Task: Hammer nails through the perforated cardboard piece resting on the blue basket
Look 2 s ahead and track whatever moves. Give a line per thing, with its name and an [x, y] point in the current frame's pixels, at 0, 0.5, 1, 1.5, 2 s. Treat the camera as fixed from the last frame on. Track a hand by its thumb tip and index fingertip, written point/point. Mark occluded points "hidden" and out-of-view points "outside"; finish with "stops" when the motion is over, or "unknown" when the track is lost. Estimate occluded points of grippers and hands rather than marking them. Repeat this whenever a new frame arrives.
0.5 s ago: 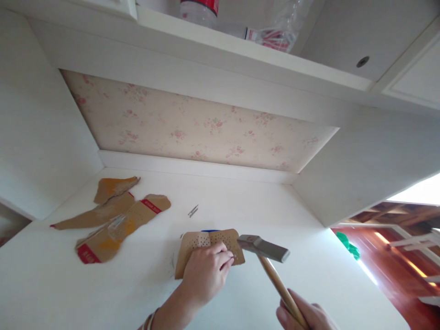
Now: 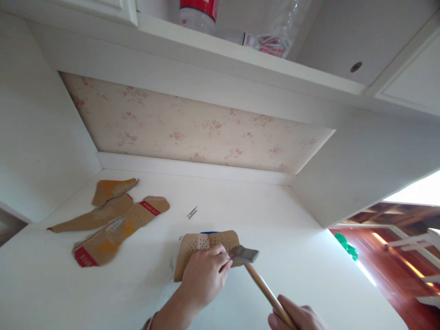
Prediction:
left hand: [229, 259]/[230, 267] [230, 260]/[232, 265] [232, 263]/[231, 260] [227, 271]/[231, 269] [232, 281]/[241, 261]

